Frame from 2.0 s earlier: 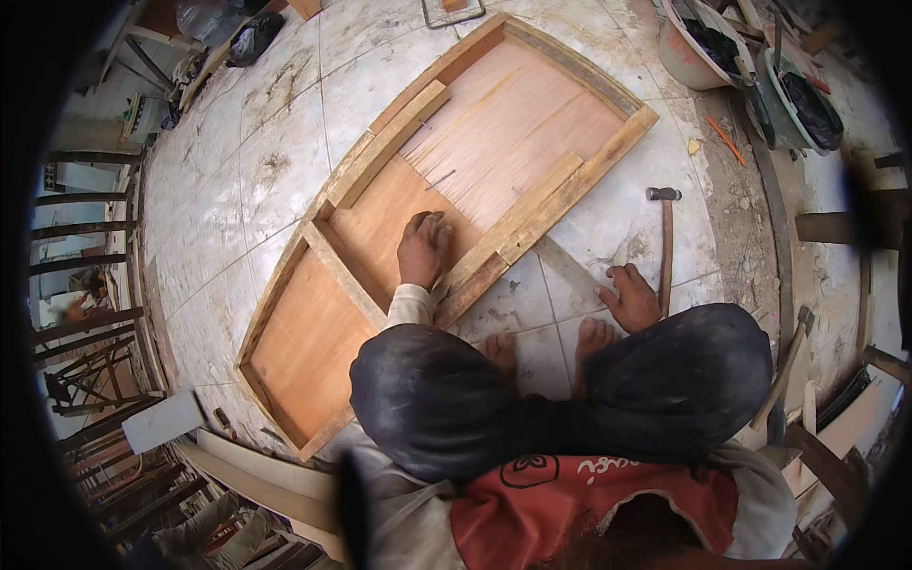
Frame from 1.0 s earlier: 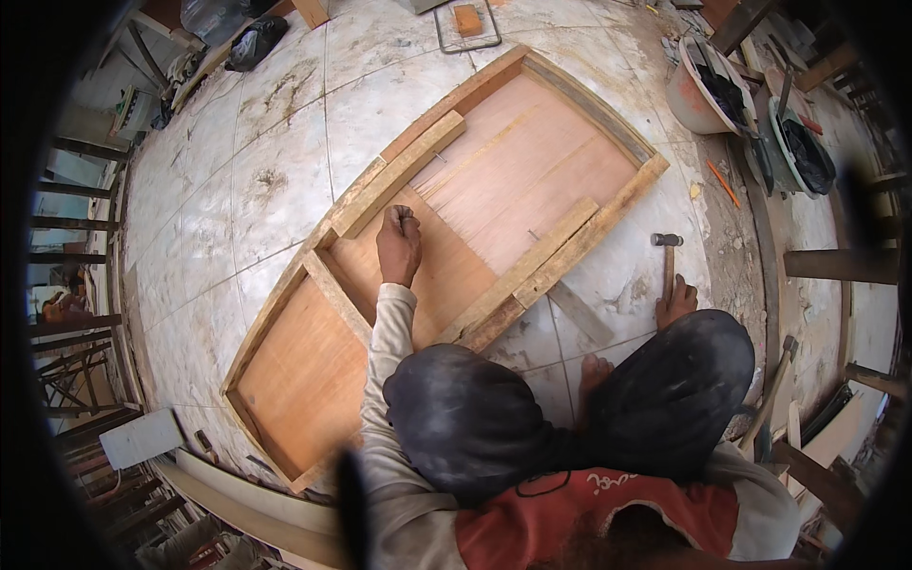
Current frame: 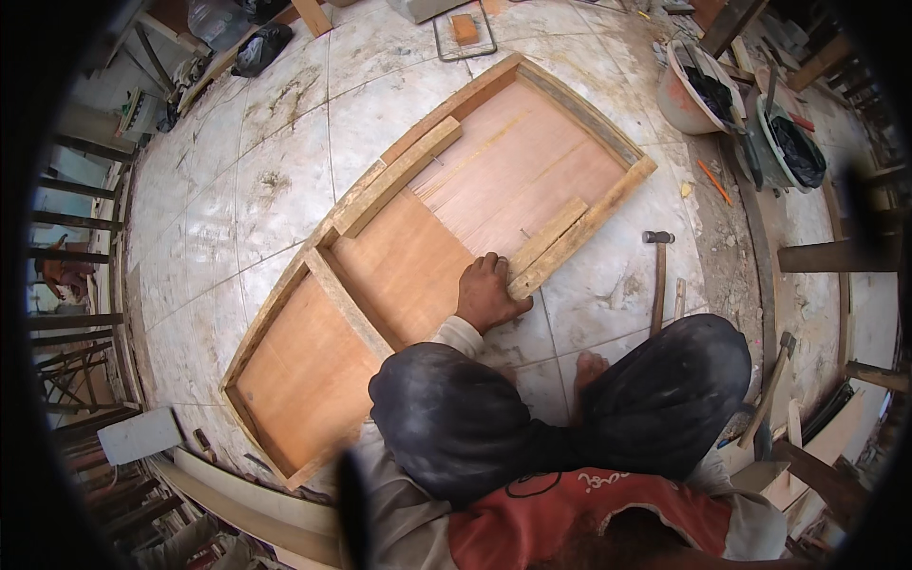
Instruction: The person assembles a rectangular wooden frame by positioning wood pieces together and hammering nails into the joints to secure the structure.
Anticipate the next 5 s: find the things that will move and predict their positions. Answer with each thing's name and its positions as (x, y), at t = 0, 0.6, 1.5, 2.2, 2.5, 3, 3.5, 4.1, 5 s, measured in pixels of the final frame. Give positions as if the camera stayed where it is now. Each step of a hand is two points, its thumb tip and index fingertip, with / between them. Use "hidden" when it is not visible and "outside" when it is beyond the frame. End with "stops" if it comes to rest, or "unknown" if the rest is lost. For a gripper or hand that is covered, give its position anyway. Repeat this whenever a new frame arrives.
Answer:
ball-peen hammer with wooden handle: (660, 281) (660, 281) (660, 281) (660, 281) (660, 281) (660, 281) (660, 281) (652, 141) (574, 82)
thin flat wood strip: (680, 302) (634, 238) (668, 253) (694, 266) (697, 263) (697, 263) hidden hidden hidden
steel nail: hidden hidden (371, 248) (378, 247) (368, 216) (381, 165) (379, 167) hidden hidden
left hand: (524, 298)/(505, 269) (528, 295)/(506, 259) (380, 247)/(383, 241) (384, 245)/(387, 237) (381, 212)/(371, 203) (401, 185)/(373, 157) (404, 192)/(384, 166) (411, 196)/(389, 175) (409, 197)/(387, 175)
right hand: (635, 323)/(647, 308) (629, 269)/(633, 257) (656, 289)/(663, 272) (689, 284)/(705, 279) (685, 287)/(703, 279) (689, 289)/(706, 281) (647, 346)/(655, 334) (645, 161)/(644, 160) (565, 82)/(569, 88)

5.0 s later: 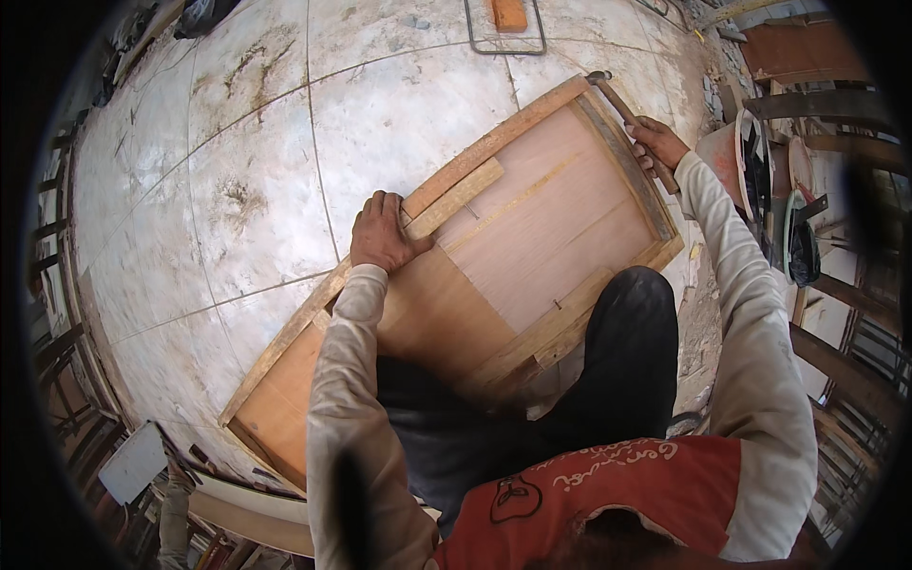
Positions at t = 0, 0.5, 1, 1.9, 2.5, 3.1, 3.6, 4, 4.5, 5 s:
ball-peen hammer with wooden handle: (631, 123) (504, 215) (506, 221) (496, 194) (506, 205) (492, 216) (540, 202) (522, 200) (528, 206) (600, 188)
steel nail: hidden (381, 195) (407, 180) (418, 179) (427, 176) (430, 179) (429, 178) (427, 180) (428, 182) (421, 191)
left hand: (429, 236)/(398, 201) (377, 199)/(377, 184) (403, 173)/(402, 167) (414, 175)/(408, 166) (418, 172)/(411, 162) (416, 176)/(410, 167) (418, 178)/(412, 167) (419, 177)/(413, 169) (420, 177)/(414, 169) (424, 238)/(390, 187)
right hand: (627, 129)/(624, 130) (515, 245)/(512, 216) (510, 244)/(504, 231) (503, 269)/(514, 229) (509, 252)/(515, 235) (499, 266)/(509, 252) (526, 239)/(531, 230) (515, 245)/(521, 240) (501, 258)/(509, 255) (596, 211)/(591, 205)

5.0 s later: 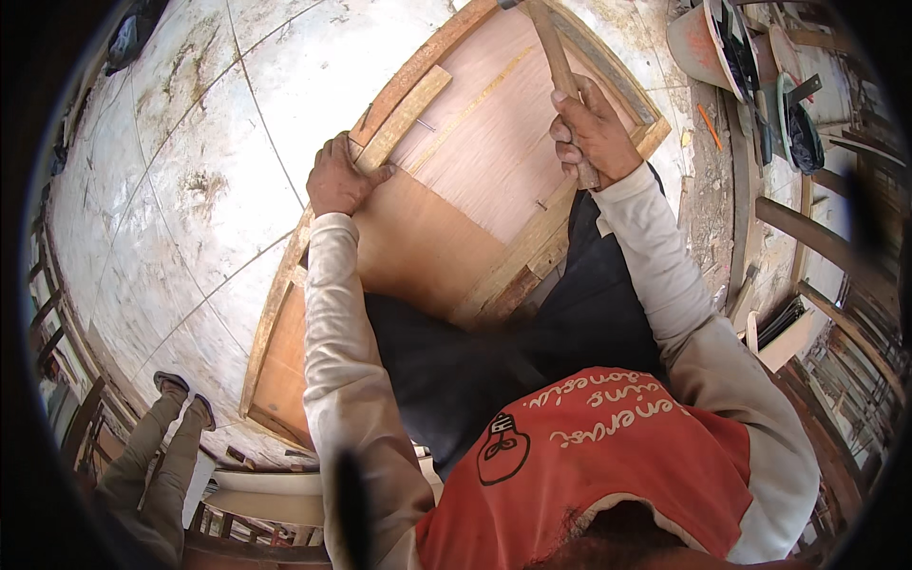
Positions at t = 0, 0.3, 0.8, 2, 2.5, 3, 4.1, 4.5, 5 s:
ball-peen hammer with wooden handle: (560, 74) (630, 37) (591, 7) (575, 13) (582, 7) (527, 74) (553, 63) (613, 77) (417, 156)
right hand: (557, 94)/(552, 92) (636, 58)/(630, 54) (597, 35)/(602, 28) (605, 9)/(610, 9) (561, 42)/(565, 34) (481, 167)/(494, 165) (488, 136)/(495, 149) (490, 152)/(490, 167) (439, 189)/(455, 202)

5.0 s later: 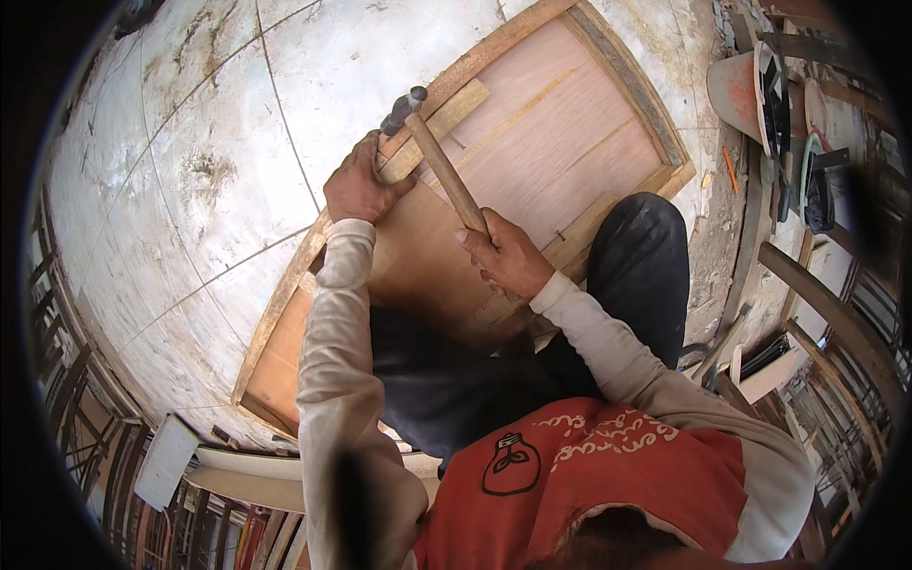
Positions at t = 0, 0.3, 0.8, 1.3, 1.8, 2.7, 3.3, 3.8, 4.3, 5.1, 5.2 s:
wooden frame with plywood panel: (463, 222) (463, 222) (463, 222) (463, 222) (463, 222) (463, 222) (463, 222) (463, 222) (456, 216) (451, 283) (454, 308)
ball-peen hammer with wooden handle: (447, 177) (464, 171) (453, 160) (543, 144) (481, 161) (652, 257) (635, 254) (646, 273) stops
left hand: (411, 169)/(371, 129) (414, 175)/(375, 134) (411, 177)/(370, 137) (415, 175)/(374, 139) (416, 173)/(374, 136) (400, 160)/(355, 122) (356, 246)/(314, 240) (306, 260)/(272, 269) (314, 269)/(295, 260) (313, 420)/(273, 439) (332, 437)/(297, 461)
right hand: (469, 217)/(482, 229) (490, 221)/(499, 225) (465, 233)/(481, 239) (470, 225)/(486, 226) (493, 236)/(508, 240) (644, 295)/(650, 291) (625, 292)/(636, 279) (665, 103)/(672, 74) (621, 80)/(624, 65) (670, 87)/(674, 63) (673, 101)/(682, 74)

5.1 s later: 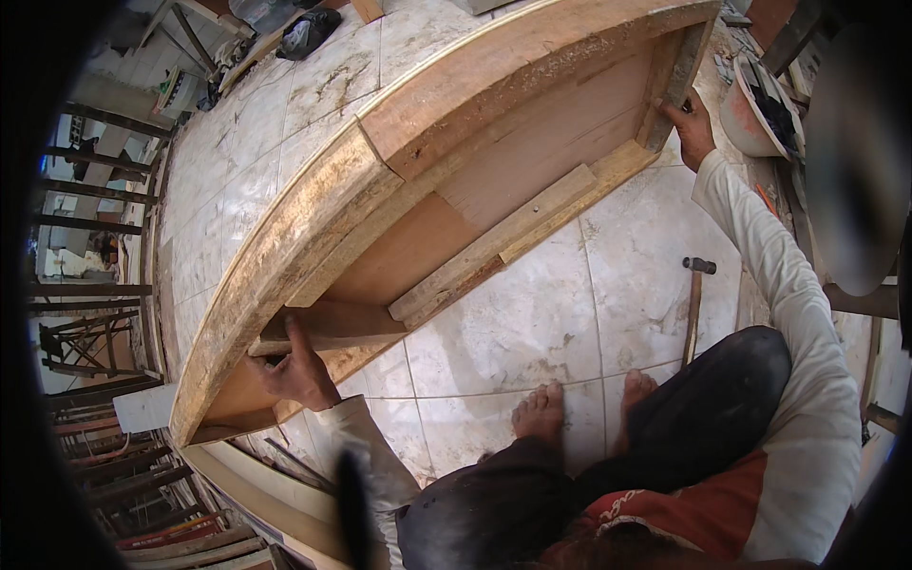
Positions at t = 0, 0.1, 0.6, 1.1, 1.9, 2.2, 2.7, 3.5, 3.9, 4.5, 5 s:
wooden frame with plywood panel: (449, 207) (447, 232) (525, 338) (527, 332) (427, 213) (441, 207) (408, 215) (493, 146) (490, 199) (484, 211) (483, 236)
thin flat wood strip: (745, 311) (745, 311) (745, 311) (745, 311) (745, 311) (745, 311) (745, 311) (745, 311) (722, 278) (592, 271) (573, 283)
left hand: (293, 315)/(251, 319) (297, 344)/(254, 351) unknown
right hand: (660, 104)/(663, 89) (668, 116)/(673, 96) (709, 172)/(711, 153) (707, 169)/(708, 150) (678, 281)/(676, 258) (681, 281)/(690, 251) (676, 302)/(692, 269) (688, 337)/(707, 317) (709, 316)/(725, 301) (596, 312)/(607, 287) (582, 330)/(589, 306)

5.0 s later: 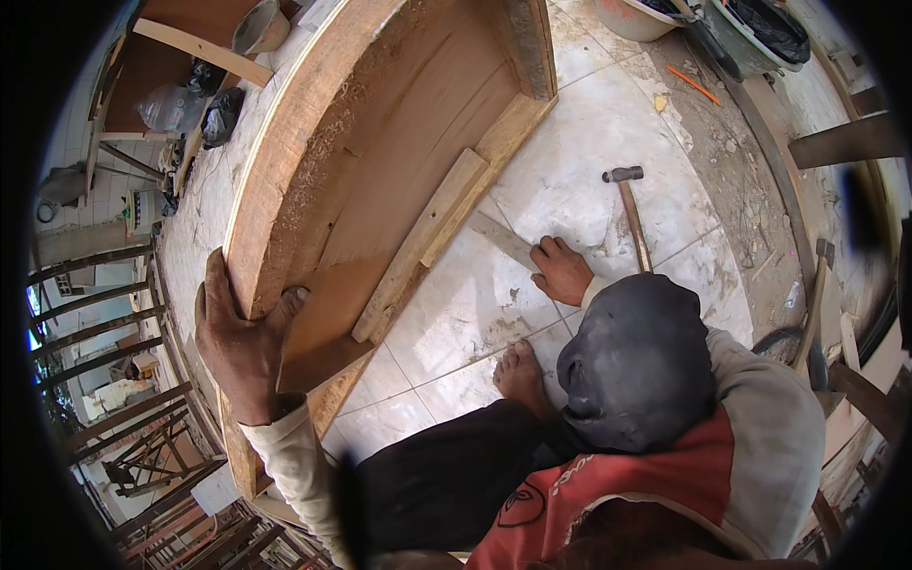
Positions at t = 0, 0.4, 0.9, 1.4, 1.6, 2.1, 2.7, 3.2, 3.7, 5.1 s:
wooden frame with plywood panel: (356, 249) (363, 254) (364, 260) (347, 267) (350, 254) (350, 257) (356, 250) (364, 256) (378, 208) (334, 266)
ball-peen hammer with wooden handle: (634, 225) (634, 225) (653, 216) (504, 217) (615, 200) (486, 217) (521, 188) (526, 215) (634, 252) (634, 252)
thin flat wood strip: (504, 239) (480, 244) stops
left hand: (293, 296)/(213, 253) (314, 280)/(235, 238) (319, 252)/(237, 225) (300, 251)/(236, 228) (295, 246)/(234, 224) (300, 248)/(236, 223) (295, 253)/(227, 228) (305, 249)/(234, 224) (297, 270)/(246, 233) (528, 329)/(538, 302)
right hand: (534, 279)/(532, 255) (502, 256)/(501, 223) (656, 249)/(662, 236) (550, 252)/(551, 232) (543, 240)/(548, 216) (525, 233)/(535, 214) (521, 232)/(538, 214) (559, 241)/(574, 227) (667, 236)/(672, 220) (760, 8)/(756, 1)

